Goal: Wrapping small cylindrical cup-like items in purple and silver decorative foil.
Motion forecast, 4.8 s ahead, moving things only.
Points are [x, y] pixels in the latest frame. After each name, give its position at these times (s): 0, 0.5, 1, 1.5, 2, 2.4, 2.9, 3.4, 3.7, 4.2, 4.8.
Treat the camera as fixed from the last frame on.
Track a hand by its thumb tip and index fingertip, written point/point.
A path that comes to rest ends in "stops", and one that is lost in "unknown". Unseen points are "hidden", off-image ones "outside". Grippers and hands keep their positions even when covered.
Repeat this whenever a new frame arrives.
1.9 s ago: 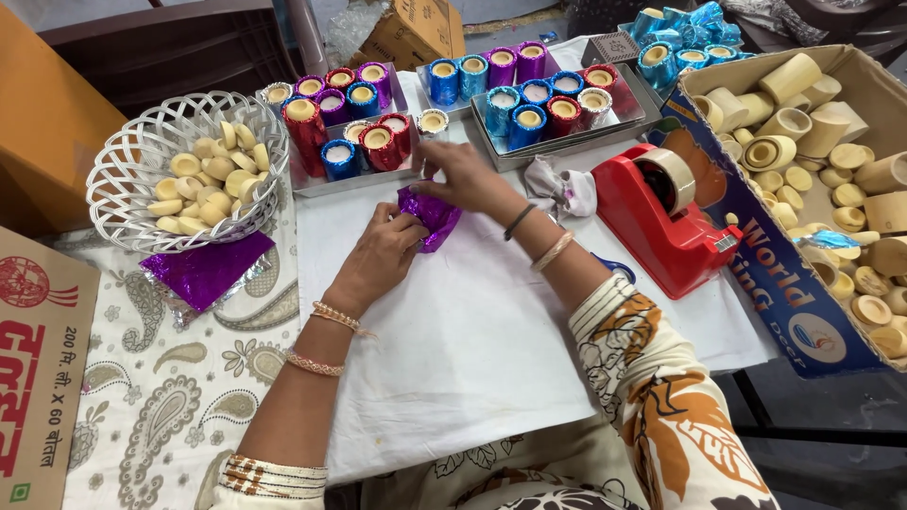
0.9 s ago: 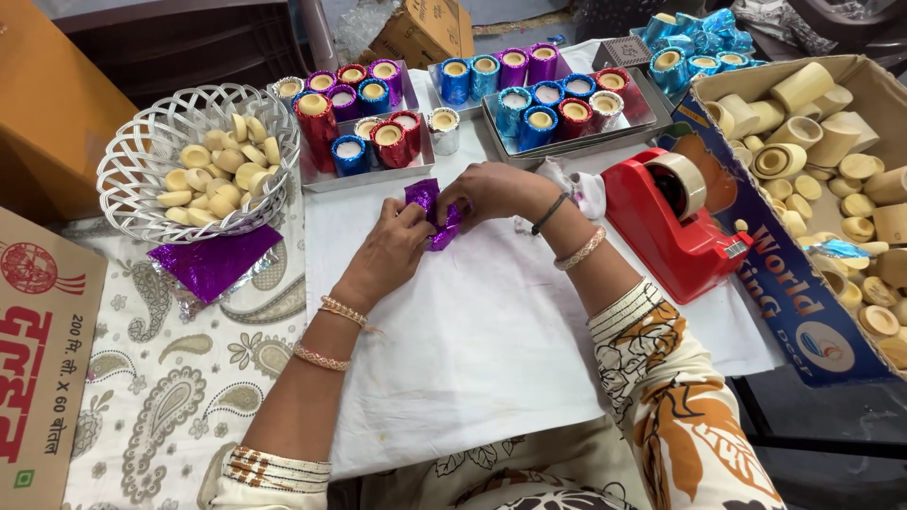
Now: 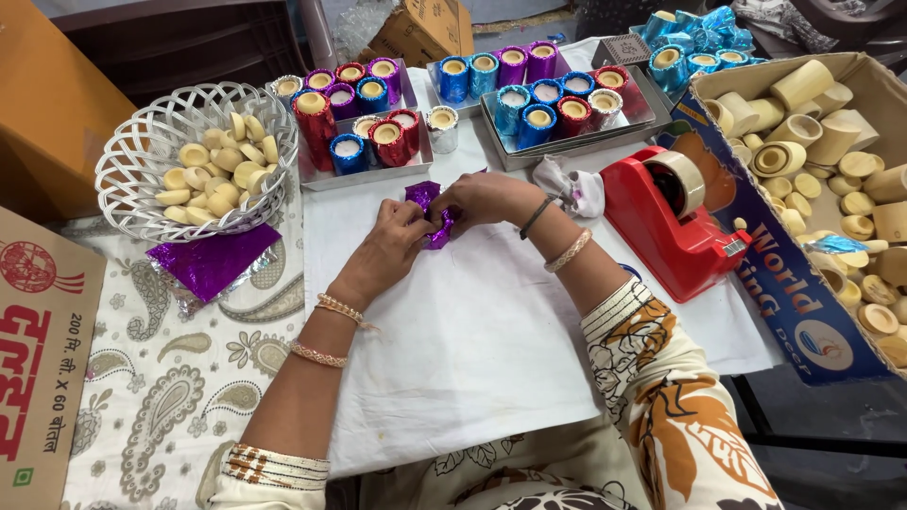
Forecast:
left hand: [422, 242]/[434, 226] [425, 241]/[433, 227] [427, 242]/[431, 229] [437, 241]/[434, 229] [434, 253]/[430, 234] [438, 259]/[438, 227] [443, 241]/[437, 226] [440, 237]/[434, 229] [441, 236]/[434, 230] [441, 261]/[430, 235] [437, 255]/[432, 228]
right hand: [453, 239]/[437, 221] [486, 206]/[490, 176] [450, 190]/[448, 165] [460, 219]/[445, 208] [451, 237]/[438, 220] [453, 237]/[440, 218] [449, 239]/[437, 219] [449, 240]/[434, 221] [457, 230]/[443, 210] [452, 234]/[437, 217] [453, 236]/[438, 218]

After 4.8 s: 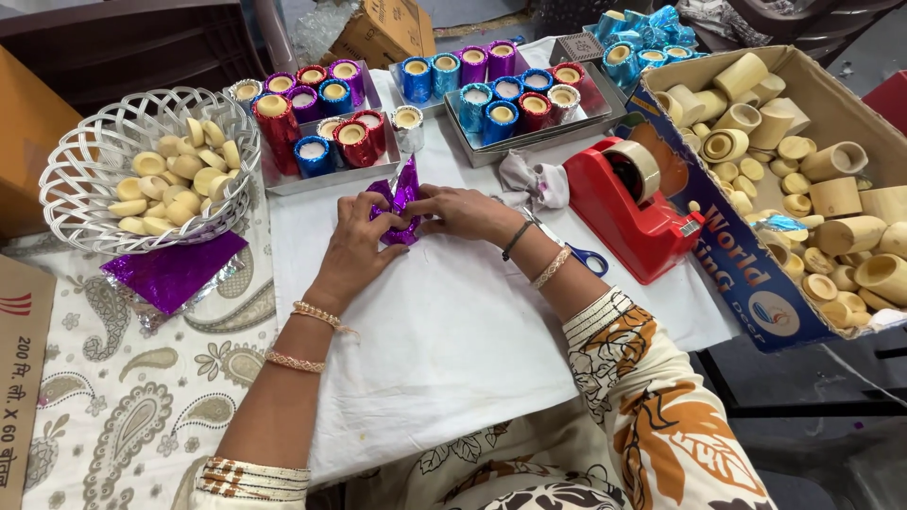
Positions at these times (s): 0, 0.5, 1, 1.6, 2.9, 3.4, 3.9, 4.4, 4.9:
small piece of clear tape: hidden hidden hidden hidden [677, 192] [681, 203] [692, 227] [583, 228] [418, 193]
left hand: [405, 254]/[399, 227] [406, 247]/[399, 231] [415, 242]/[406, 230] [410, 235]/[401, 224] [409, 237]/[401, 224] [409, 237]/[401, 224] [410, 236]/[401, 223] [415, 240]/[405, 228] [417, 243]/[405, 228]
right hand: [421, 234]/[405, 217] [419, 234]/[404, 219] [480, 192]/[471, 185] [700, 196]/[699, 197] [695, 187]/[699, 180] [699, 210]/[725, 205] [698, 232]/[717, 230] [577, 235]/[597, 216] [416, 210]/[422, 191]

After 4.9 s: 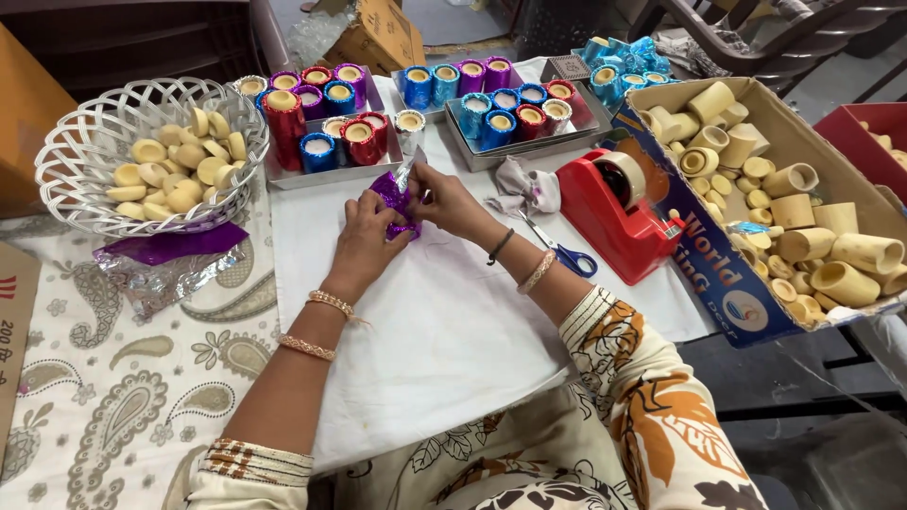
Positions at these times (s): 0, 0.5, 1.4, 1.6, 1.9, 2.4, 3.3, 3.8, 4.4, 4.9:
purple and silver foil wrapped around a small item: [398, 200] [401, 201] [398, 202] [398, 205] [399, 208] [403, 204] [396, 214] [393, 215] [390, 220] [394, 226]
left hand: [409, 241]/[397, 226] [410, 241]/[396, 227] [406, 240]/[392, 220] [390, 232]/[384, 218] [378, 221]/[378, 216] [407, 249]/[400, 218] [402, 251]/[398, 231] [391, 251]/[401, 224] [374, 225]/[370, 194] [388, 230]/[396, 189]
right hand: [410, 209]/[416, 191] [408, 216]/[410, 202] [417, 233]/[406, 220] [417, 236]/[407, 221] [416, 214]/[406, 200] [423, 185]/[428, 173] [407, 210]/[396, 184] [406, 217]/[402, 196] [408, 223]/[399, 209] [401, 230]/[395, 214]

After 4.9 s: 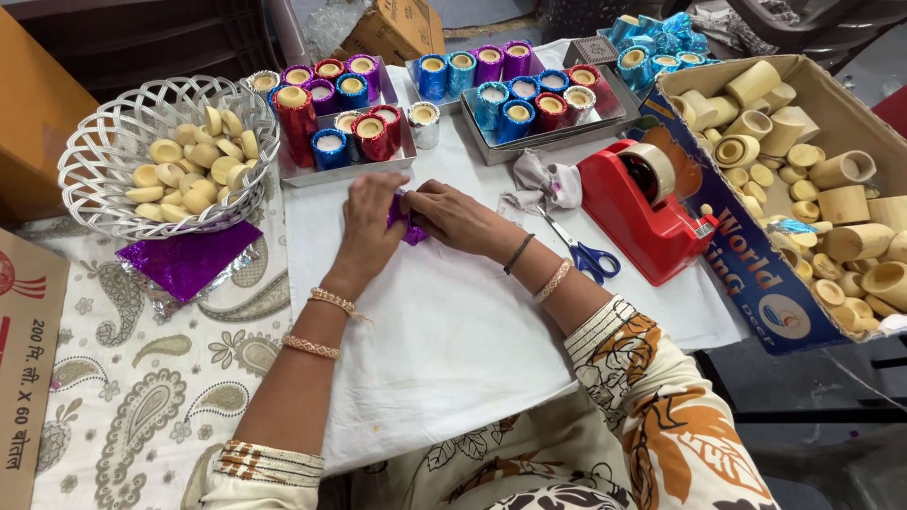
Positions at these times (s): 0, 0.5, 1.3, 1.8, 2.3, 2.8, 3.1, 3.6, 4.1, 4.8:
purple and silver foil wrapped around a small item: [405, 220] [412, 223] [410, 218] [399, 219] [396, 216] [397, 207] [402, 208] [423, 211] [429, 213] [435, 212]
left hand: [399, 224]/[406, 182] [398, 223]/[403, 216] [395, 238]/[396, 224] [377, 219]/[389, 188] [371, 200]/[388, 186] [394, 207]/[369, 190] [400, 207]/[368, 180] [414, 212]/[401, 170] [420, 216]/[420, 177] [423, 216]/[428, 177]
right hand: [412, 224]/[406, 208] [438, 197]/[414, 189] [431, 203]/[414, 204] [421, 233]/[413, 222] [406, 243]/[407, 222] [405, 238]/[405, 212] [419, 213]/[413, 197] [430, 192]/[416, 173] [438, 187]/[418, 162] [443, 163]/[438, 163]

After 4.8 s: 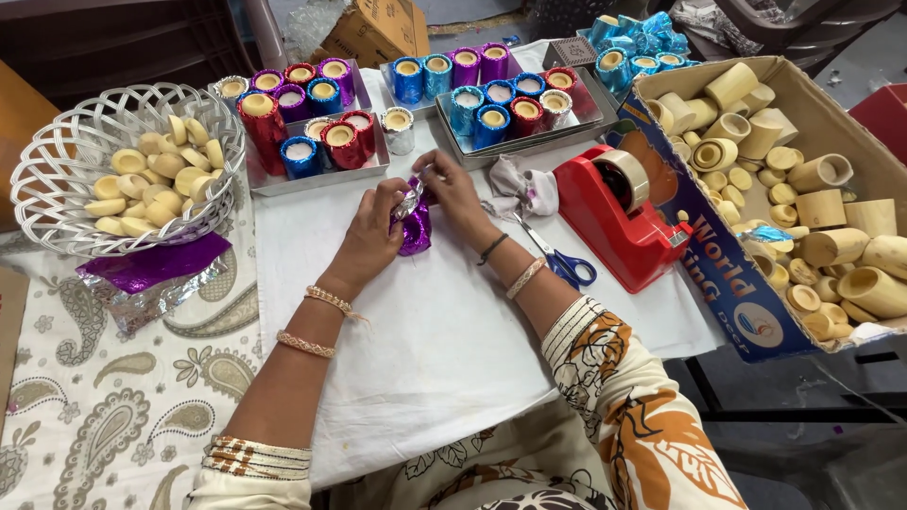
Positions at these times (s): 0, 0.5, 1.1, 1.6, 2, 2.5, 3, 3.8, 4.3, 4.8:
left hand: [400, 225]/[403, 186] [402, 226]/[410, 193] [407, 226]/[398, 194] [405, 227]/[406, 213] stops
right hand: [421, 170]/[416, 170] [422, 206]/[417, 193] [412, 213]/[399, 192] [431, 216]/[424, 211] [431, 215]/[422, 204] [431, 211]/[428, 203] [424, 217]/[421, 208] [422, 227]/[416, 217] [421, 222]/[417, 212] [436, 211]/[448, 191]

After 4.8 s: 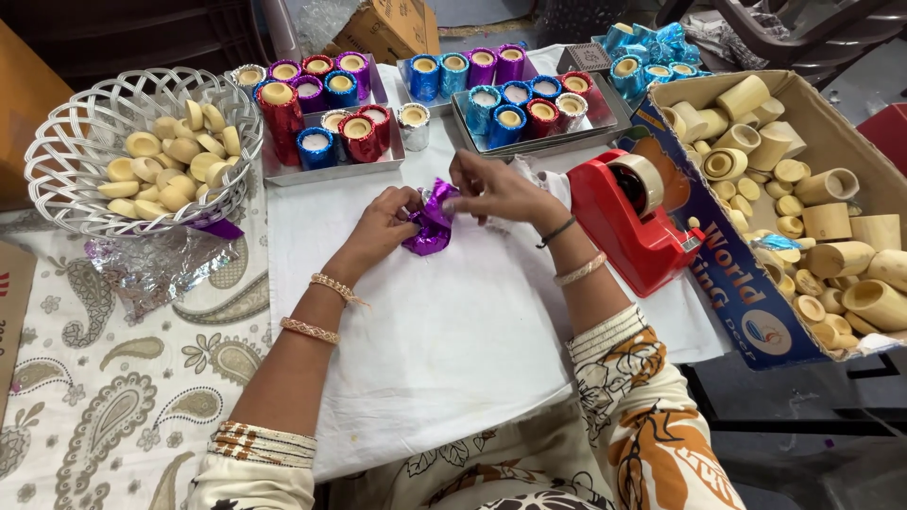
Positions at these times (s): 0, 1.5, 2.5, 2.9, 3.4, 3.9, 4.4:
left hand: [417, 229]/[422, 209] [417, 210]/[401, 197] [428, 250]/[421, 236] [424, 217]/[412, 202] [412, 212]/[405, 194] [394, 209]/[380, 182] [392, 203]/[377, 184]
right hand: [448, 207]/[460, 188] [434, 207]/[446, 159] [436, 202]/[449, 152] [429, 200]/[446, 157] [424, 215]/[441, 158] [423, 222]/[428, 165] [424, 228]/[421, 164]

